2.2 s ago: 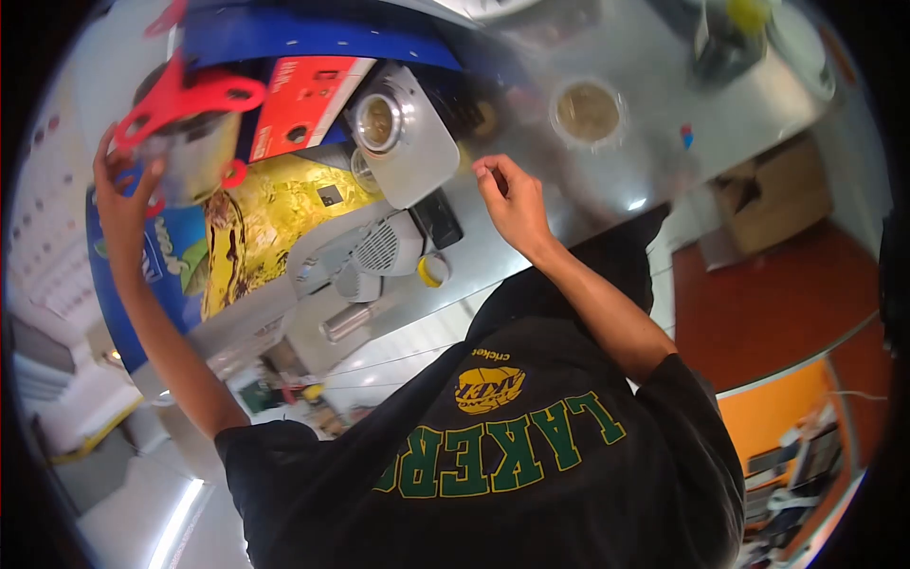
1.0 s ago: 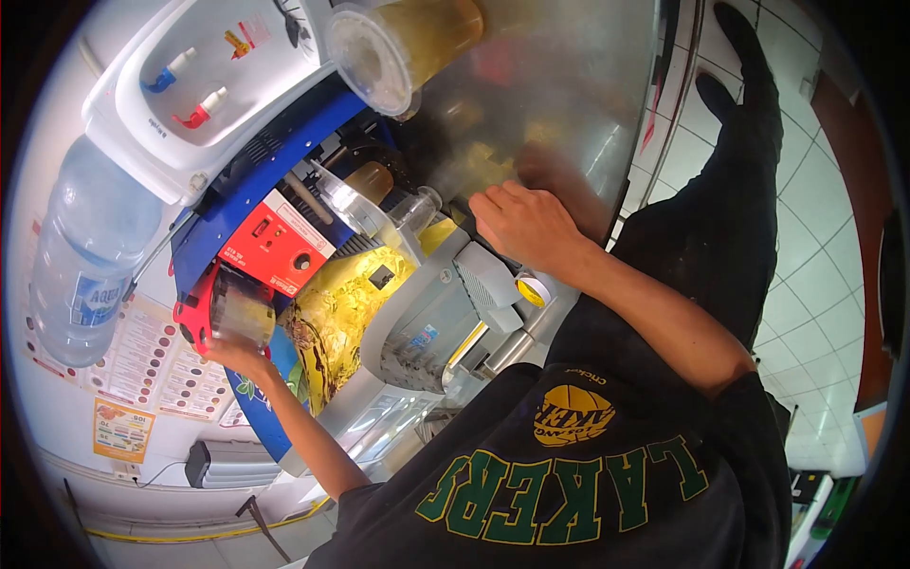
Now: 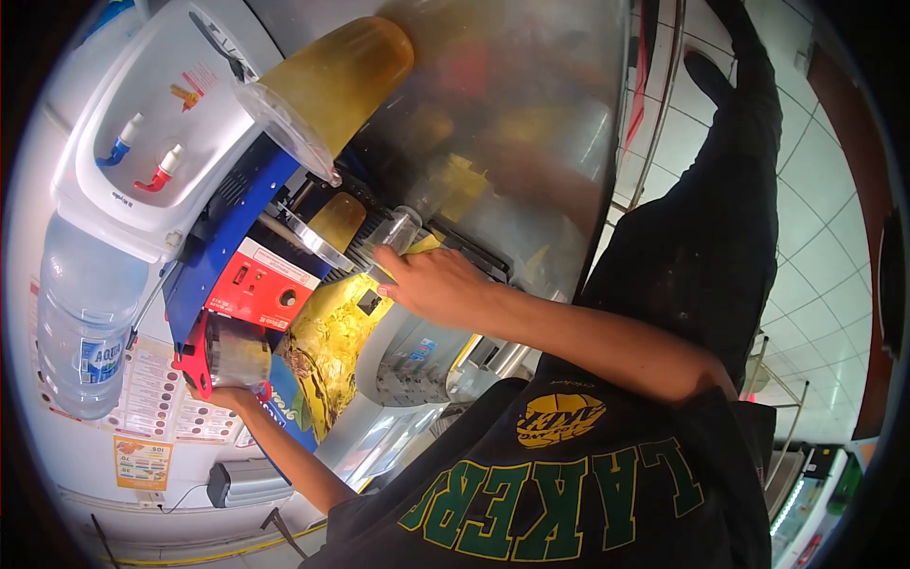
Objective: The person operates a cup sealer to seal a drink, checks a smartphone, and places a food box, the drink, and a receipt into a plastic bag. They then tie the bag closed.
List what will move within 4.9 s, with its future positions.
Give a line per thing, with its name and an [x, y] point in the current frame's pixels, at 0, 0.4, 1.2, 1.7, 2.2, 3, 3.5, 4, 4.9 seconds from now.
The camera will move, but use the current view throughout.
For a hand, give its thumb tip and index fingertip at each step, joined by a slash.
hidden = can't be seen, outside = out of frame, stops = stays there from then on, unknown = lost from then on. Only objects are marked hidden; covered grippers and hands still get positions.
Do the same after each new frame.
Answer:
cup sealer's sliding metal tray: [330, 249] [329, 248] [322, 211] [321, 198] [303, 182] hidden hidden hidden [278, 319]
cup sealer's black lever: hidden hidden hidden [136, 337] [136, 337] [145, 310] [133, 279] [133, 275] [138, 349]
left hand: [189, 380]/[187, 359] [189, 377]/[188, 356] [188, 382]/[195, 373] [190, 388]/[193, 389] [193, 387]/[197, 388] [194, 382]/[196, 383] [191, 380]/[194, 378] stops
right hand: [385, 291]/[396, 265] [376, 288]/[391, 271] [319, 234]/[336, 227] [303, 224]/[323, 216] [305, 217]/[326, 219] [148, 325]/[144, 324] [129, 307]/[124, 302] [135, 306]/[130, 302] [127, 378]/[127, 359]

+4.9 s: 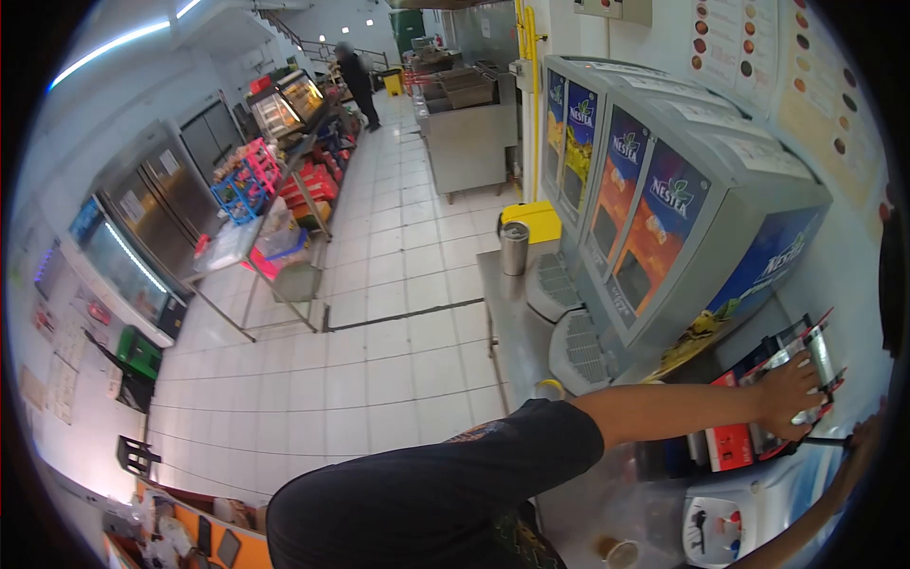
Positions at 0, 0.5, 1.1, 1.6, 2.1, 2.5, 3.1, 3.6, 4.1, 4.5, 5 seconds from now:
cup sealer's black lever: [840, 442] [792, 473] [754, 492] stops

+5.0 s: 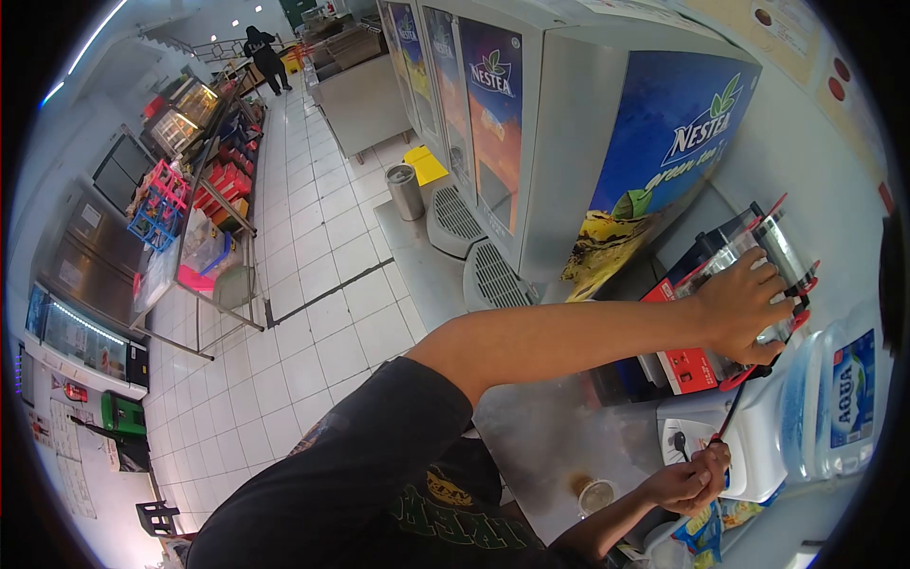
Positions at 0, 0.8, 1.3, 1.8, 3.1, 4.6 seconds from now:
plastic cup of tea: hidden hidden hidden hidden [628, 367] [589, 385]
cup sealer's sliding metal tray: [653, 371] [653, 371] [653, 371] [653, 371] [606, 383] [624, 378]
cup sealer's black lever: [725, 425] [725, 424] [830, 321] [829, 336] [829, 321] [829, 321]
left hand: [772, 351]/[786, 303] [776, 354]/[786, 316] [782, 352]/[795, 321] [774, 349]/[788, 317] [743, 375]/[767, 352] [584, 428]/[588, 344]
right hand: [705, 477]/[714, 454] [709, 462]/[715, 449] [882, 293]/[877, 294] [872, 340]/[868, 335] [584, 409]/[582, 399] [608, 414]/[592, 403]

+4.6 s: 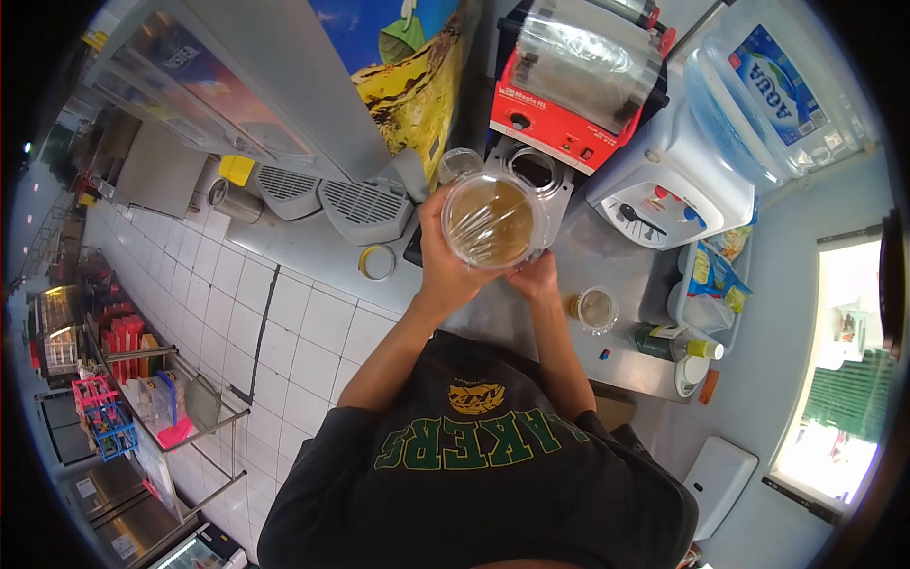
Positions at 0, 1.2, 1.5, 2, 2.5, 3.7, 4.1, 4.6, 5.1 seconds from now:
plastic cup of tea: [489, 222] [459, 292] [433, 296] [425, 308] [430, 327] [259, 412] [196, 465] [167, 502] [176, 527]
plastic cup of tea: [593, 309] [593, 309] [593, 309] [593, 309] [593, 309] [269, 387] [161, 443] [143, 494] [159, 527]
left hand: [519, 262]/[456, 188] [476, 319]/[437, 266] [462, 331]/[408, 264] [460, 342]/[393, 275] [466, 363]/[409, 287] [262, 444]/[245, 400] [195, 482]/[182, 458] [163, 504]/[158, 505] [171, 525]/[166, 531]
right hand: [543, 232]/[520, 233] [428, 302]/[467, 252] [452, 350]/[470, 266] [455, 376]/[430, 366] [481, 314]/[468, 301] [284, 404]/[252, 372] [153, 445]/[150, 423] [145, 496]/[155, 498] [166, 535]/[169, 524]

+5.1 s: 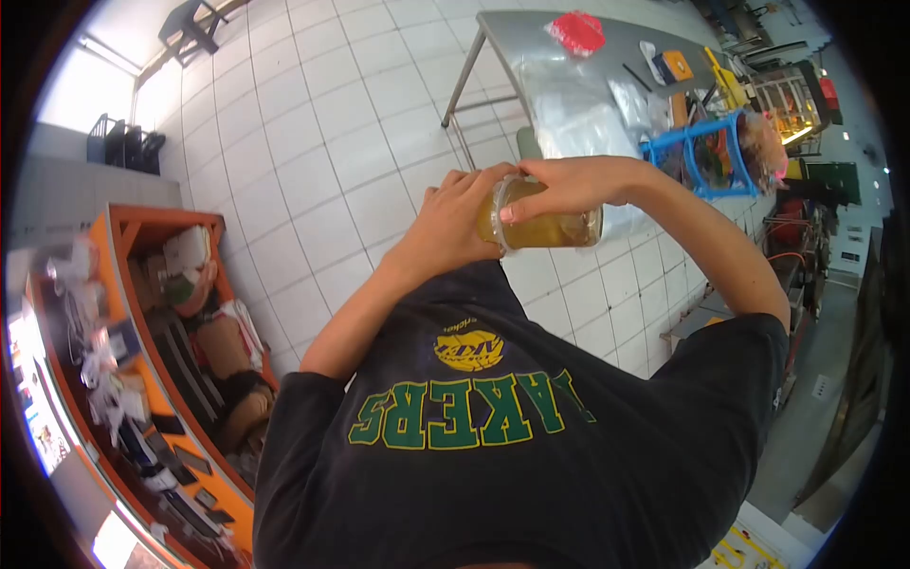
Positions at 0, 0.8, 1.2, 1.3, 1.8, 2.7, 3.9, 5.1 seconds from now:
plastic cup of tea: [483, 216] [529, 11] outside [593, 3] [634, 49] stops
plastic cup of tea: [547, 213] outside outside outside [650, 43] [657, 43] stops
left hand: [503, 247]/[514, 171] [539, 17]/outside outside outside outside [649, 16]/[646, 16] [651, 43]/[655, 52] [681, 48]/[688, 57]
right hand: [507, 220]/[513, 194] outside/[546, 16] outside/[587, 2] outside/[611, 12] [637, 40]/[643, 56] outside [649, 40]/[654, 48] [647, 38]/[652, 50]

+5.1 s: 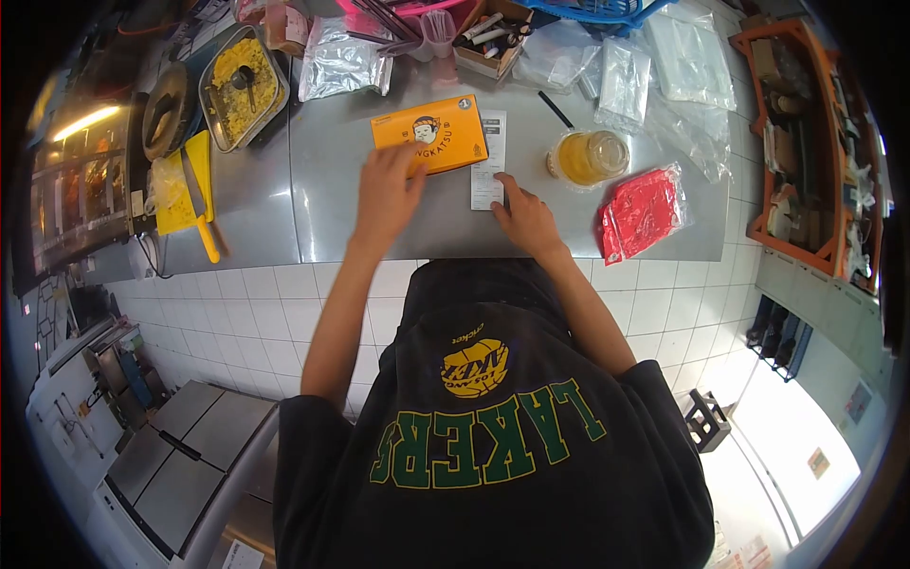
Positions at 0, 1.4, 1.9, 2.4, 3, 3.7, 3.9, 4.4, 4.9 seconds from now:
clear plastic bag: [692, 60] [692, 60] [692, 60] [686, 62] [699, 62] [828, 70] [557, 178] [292, 271] [346, 293]
left hand: [425, 175]/[424, 147] [418, 169]/[429, 124] [432, 174]/[434, 161] [398, 265]/[394, 257] [411, 241]/[410, 233] [482, 272]/[486, 235] [428, 302]/[451, 195] [339, 337]/[317, 298] [343, 327]/[328, 312]
right hand: [498, 207]/[502, 178] [466, 203]/[464, 171] [672, 192]/[653, 189] [684, 84]/[694, 84] [725, 48]/[726, 56] unknown

